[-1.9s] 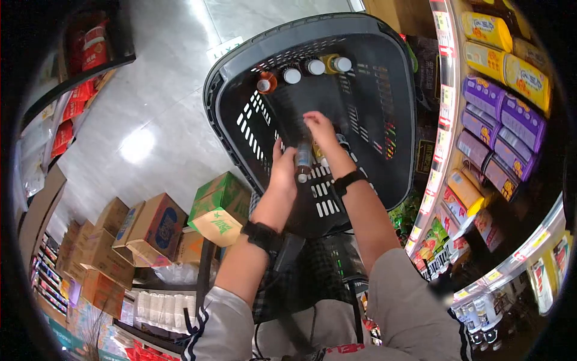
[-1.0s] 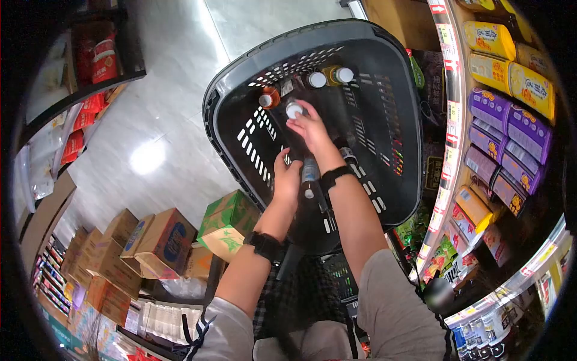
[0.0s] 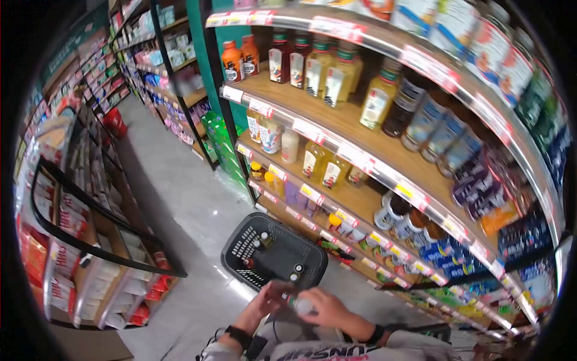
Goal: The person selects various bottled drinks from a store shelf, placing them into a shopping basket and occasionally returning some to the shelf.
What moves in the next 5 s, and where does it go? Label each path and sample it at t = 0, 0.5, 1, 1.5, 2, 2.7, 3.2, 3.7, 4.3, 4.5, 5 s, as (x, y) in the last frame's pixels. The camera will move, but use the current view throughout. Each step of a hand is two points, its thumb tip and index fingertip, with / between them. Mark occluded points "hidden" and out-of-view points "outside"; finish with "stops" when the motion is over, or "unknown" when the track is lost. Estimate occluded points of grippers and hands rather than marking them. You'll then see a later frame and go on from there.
dark red tea bottle: (288, 300) (325, 245) (256, 174) (252, 58) (267, 64) hidden hidden hidden hidden hidden (265, 65)
dark red tea bottle: (256, 245) (256, 245) (256, 245) (256, 245) (256, 245) (256, 245) (256, 245) (255, 241) (245, 225) (247, 222) (284, 310)
left hand: (271, 281)/(287, 287) (274, 268)/(317, 264) (212, 184)/(240, 178) (165, 192)/(179, 190) (161, 201)/(172, 199) (191, 232)/(198, 230) (251, 248)/(254, 252) (257, 241)/(256, 243) (243, 238)/(246, 232) (245, 250)/(247, 232) (279, 332)/(288, 275)
right hand: (302, 316)/(301, 296) (402, 279)/(408, 224) (228, 211)/(263, 153) (241, 74)/(265, 52) (255, 75)/(274, 63) (244, 210)/(245, 203) (275, 275)/(274, 275) (253, 246)/(259, 240) (246, 239)/(247, 229) (245, 240)/(246, 228) (297, 279)/(302, 252)

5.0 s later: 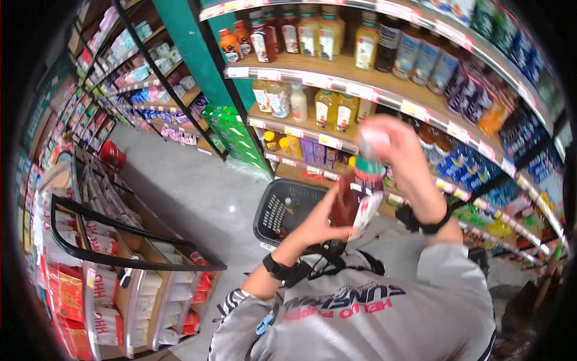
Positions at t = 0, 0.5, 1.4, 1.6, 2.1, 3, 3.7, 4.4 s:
dark red tea bottle: (359, 191) (369, 144) (283, 33) (284, 33) (284, 37) hidden hidden hidden
left hand: (355, 233)/(346, 179) (374, 187)/(343, 123) (280, 46)/(273, 38) (284, 49)/(274, 42) (283, 65)/(276, 55) (310, 217)/(312, 218) (293, 212)/(295, 213) (279, 191)/(285, 193)
right hand: (365, 145)/(361, 129) (394, 190)/(374, 132) (282, 48)/(298, 30) (284, 48)/(297, 33) (282, 52)/(296, 38) (352, 233)/(352, 226) (301, 213)/(301, 214) (286, 197)/(289, 195)

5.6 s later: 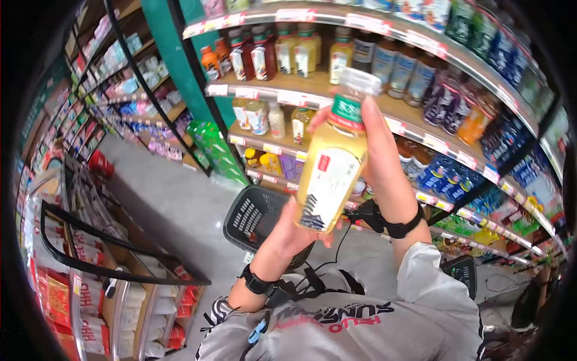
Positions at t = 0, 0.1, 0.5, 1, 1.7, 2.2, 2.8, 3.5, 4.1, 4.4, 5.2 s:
yellow tea bottle with green neck band: (334, 158) (350, 155) (357, 168) (333, 189) (319, 167) (295, 79) (282, 56) stops
left hand: (284, 191)/(333, 188) (294, 190)/(354, 190) (313, 191)/(354, 199) (281, 187)/(289, 170) (71, 128)/(51, 139) (232, 118)/(257, 107) (280, 72)/(269, 62) (263, 134)/(262, 126) (250, 191)/(255, 191) (296, 203)/(299, 202) (281, 229)/(283, 230)
right hand: (366, 98)/(324, 94) (408, 88)/(351, 78) (387, 239)/(374, 174) (304, 210)/(326, 175) (294, 181)/(311, 156) (279, 91)/(294, 70) (277, 66)/(293, 61) (278, 82)/(286, 76) (307, 226)/(310, 219) (329, 241)/(331, 230) (335, 260)/(338, 255)

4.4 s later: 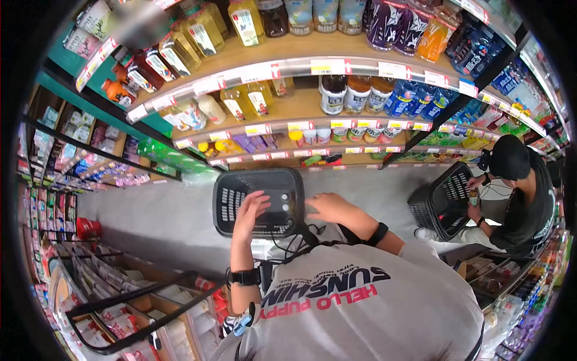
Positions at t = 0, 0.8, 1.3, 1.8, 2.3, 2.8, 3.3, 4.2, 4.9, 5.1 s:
oolong tea bottle with blue and white label: (287, 217) (287, 217) (287, 217) (285, 214) (285, 214) (286, 215) (281, 216) (387, 204) (382, 188) (378, 182)
left hand: (259, 199)/(263, 193) (262, 215)/(265, 214) (272, 216)/(274, 218) (282, 220)/(285, 220) (276, 217)/(280, 216) (281, 220)/(284, 219) (277, 225)/(284, 227) (376, 262)/(375, 229) (383, 256)/(384, 232) (372, 239)/(367, 213)
right hand: (311, 217)/(309, 204) (327, 222)/(329, 216) (284, 232)/(285, 228) (285, 224)/(286, 223) (286, 222)/(288, 220) (287, 225)/(289, 225) (285, 231)/(282, 228) (442, 169)/(423, 154) (407, 221)/(392, 182) (384, 225)/(385, 177)

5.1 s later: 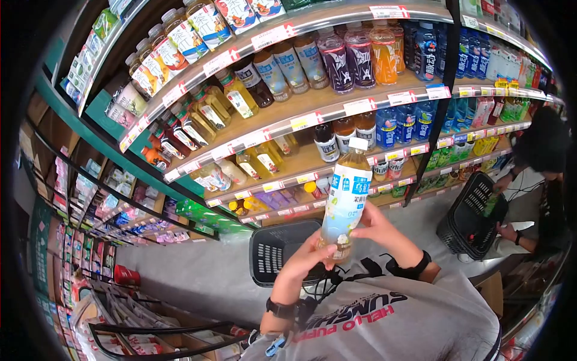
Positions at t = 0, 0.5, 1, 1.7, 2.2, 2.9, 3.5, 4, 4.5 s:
oolong tea bottle with blue and white label: (346, 202) (299, 106) (277, 89) (269, 76) (272, 83) stops
orange drink bottle: (280, 271) (280, 271) (280, 271) (280, 271) (280, 271) (280, 271) (280, 271) (279, 271) (269, 258)
left hand: (335, 246)/(338, 229) (287, 159)/(275, 139) (277, 102)/(267, 98) (276, 96)/(267, 94) (270, 240)/(272, 235) (311, 255)/(314, 253) (271, 262)/(276, 263) (276, 271)/(280, 271) (262, 262)/(269, 260)
right hand: (349, 235)/(345, 195) (294, 133)/(301, 102) (286, 106)/(287, 82) (277, 98)/(285, 80) (344, 211)/(342, 207) (324, 267)/(323, 262) (291, 272)/(293, 272) (279, 270)/(281, 268) (266, 260)/(266, 256)

